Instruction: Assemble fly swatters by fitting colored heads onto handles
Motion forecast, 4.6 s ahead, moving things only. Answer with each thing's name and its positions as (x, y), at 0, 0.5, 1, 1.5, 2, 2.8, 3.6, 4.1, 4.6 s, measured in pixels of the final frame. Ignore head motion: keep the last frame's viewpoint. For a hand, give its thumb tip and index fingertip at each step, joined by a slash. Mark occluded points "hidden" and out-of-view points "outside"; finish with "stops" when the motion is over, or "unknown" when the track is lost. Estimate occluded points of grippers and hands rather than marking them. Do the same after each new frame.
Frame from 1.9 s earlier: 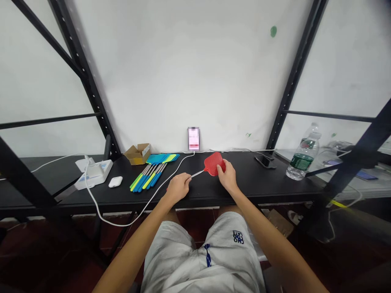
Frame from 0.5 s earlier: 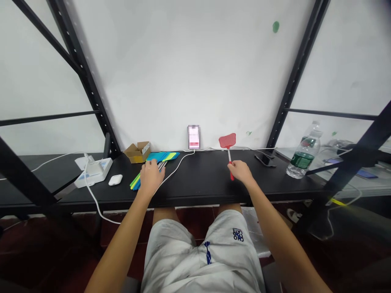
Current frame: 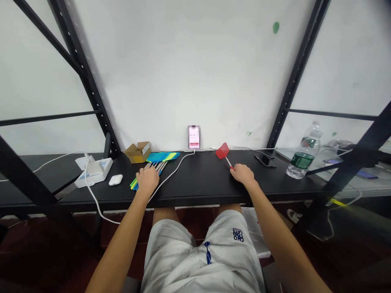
yellow-green swatter head: (170, 155) (170, 155) (166, 154) (198, 142) (227, 158) (248, 158) (226, 162) (214, 166) (210, 167)
telescopic metal rod: hidden hidden (160, 163) (179, 158) (204, 170) (216, 167) (203, 175) (185, 181) (179, 184)
yellow-green handle grip: hidden hidden hidden hidden (193, 177) (186, 174) (175, 175) stops
left hand: (157, 172)/(154, 173) (153, 172)/(151, 174) (154, 168)/(152, 168) (170, 165)/(171, 166) (194, 178)/(197, 178) (188, 176)/(191, 174) (199, 182)/(198, 185) (195, 178)/(194, 180) (195, 177)/(192, 181)
right hand: (232, 169)/(234, 172) (232, 169)/(235, 170) (232, 169)/(235, 170) (229, 159)/(231, 163) (212, 167)/(210, 166) (229, 156)/(225, 163) (213, 163)/(208, 171) (211, 167)/(212, 169) (206, 169)/(207, 173)

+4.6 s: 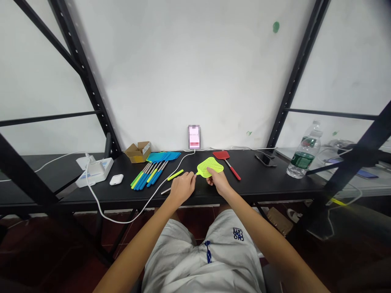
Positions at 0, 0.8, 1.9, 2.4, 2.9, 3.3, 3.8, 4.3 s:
telescopic metal rod: (180, 183) (180, 184) (185, 180) (182, 189) (184, 189) (187, 188) (187, 188) (201, 174)
left hand: (196, 176)/(193, 180) (197, 176)/(191, 183) (198, 173)/(189, 184) (194, 174)/(191, 180) (195, 178)/(193, 181) (199, 181)/(198, 186) (201, 184)/(199, 189) (197, 177)/(197, 180)
right hand: (207, 168)/(207, 173) (208, 167)/(209, 171) (213, 163)/(210, 162) (214, 168)/(219, 168) (220, 170)/(226, 170) (203, 171)/(205, 178) (202, 173)/(206, 182) (215, 163)/(217, 169)

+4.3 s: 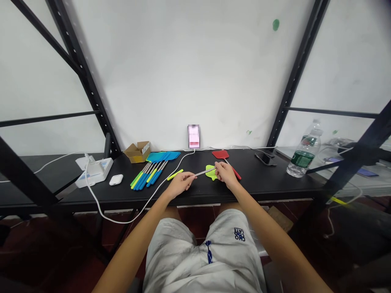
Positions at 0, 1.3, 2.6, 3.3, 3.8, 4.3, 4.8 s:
telescopic metal rod: (200, 173) (212, 169) (209, 171) (200, 173) (200, 172) (200, 174) (195, 167)
yellow-green handle grip: (175, 174) (183, 174) (184, 184) hidden hidden (182, 187) (177, 188)
left hand: (196, 177)/(197, 180) (181, 176)/(187, 174) (198, 179)/(195, 188) (195, 179)/(196, 183) (195, 177)/(195, 182) (195, 178)/(194, 188) (191, 175)/(190, 182)
right hand: (215, 163)/(216, 169) (227, 156)/(225, 162) (225, 157)/(223, 162) (210, 163)/(208, 168) (208, 164)/(207, 172) (208, 164)/(204, 170) (203, 174)/(205, 168)

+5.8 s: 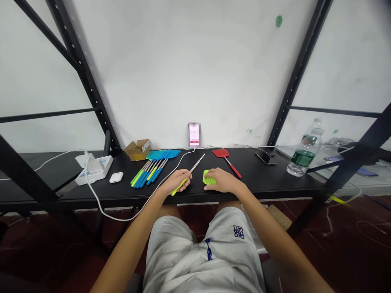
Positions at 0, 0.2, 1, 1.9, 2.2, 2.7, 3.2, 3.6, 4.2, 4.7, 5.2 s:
yellow-green swatter head: (210, 178) (208, 180) (210, 177) (207, 170) (203, 169) (197, 171) (200, 179) (206, 180) (225, 152) stops
telescopic metal rod: (195, 166) (195, 166) (195, 166) (196, 166) (195, 167) (189, 162) (200, 169) (197, 165) (201, 167) stops
right hand: (205, 188)/(204, 180) (203, 181)/(211, 176) (206, 186)/(219, 179) (215, 178)/(218, 180) (212, 176)/(216, 174) (210, 175)/(214, 173) (205, 179)/(205, 182) (209, 184)/(211, 186) (221, 156)/(220, 158) stops

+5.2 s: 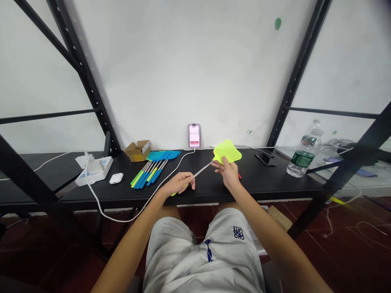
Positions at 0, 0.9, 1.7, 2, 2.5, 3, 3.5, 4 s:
right hand: (222, 156)/(220, 159) (217, 160)/(217, 159) (215, 162)/(216, 161) (214, 162)/(214, 162) (215, 162)/(215, 163) (212, 163)/(212, 165) (211, 164)/(211, 167) (213, 162)/(216, 165)

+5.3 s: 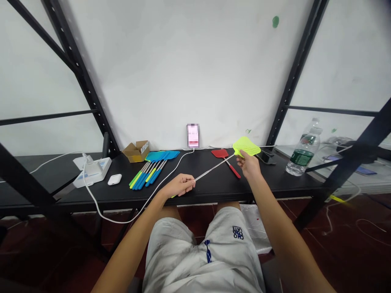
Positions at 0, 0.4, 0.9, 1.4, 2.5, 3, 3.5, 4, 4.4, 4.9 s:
yellow-green swatter head: (246, 147) (247, 148) (236, 152) (220, 156) (209, 145) (215, 146) (224, 149) (230, 150) (228, 154) (226, 152)
telescopic metal rod: (213, 168) (214, 169) (208, 170) (200, 172) (201, 165) (216, 161) (234, 160) stops
yellow-green handle grip: (173, 196) (174, 196) (175, 196) (176, 195) (192, 193) (218, 182) (247, 176) (250, 180) (248, 178) (247, 178)
left hand: (197, 182)/(194, 188) (197, 183)/(194, 189) (196, 182)/(194, 188) (196, 179)/(194, 185) (201, 172)/(201, 171) (195, 171)/(195, 173) (161, 167)/(159, 165) (160, 170)/(155, 171) stops
right hand: (239, 151)/(241, 152) (237, 152)/(241, 155) (226, 157)/(230, 159) (204, 168)/(206, 174) (198, 171)/(201, 178) (213, 163)/(214, 169) (233, 164)/(235, 167) (239, 167)/(240, 166) (239, 166)/(241, 166) (239, 169)/(242, 170)

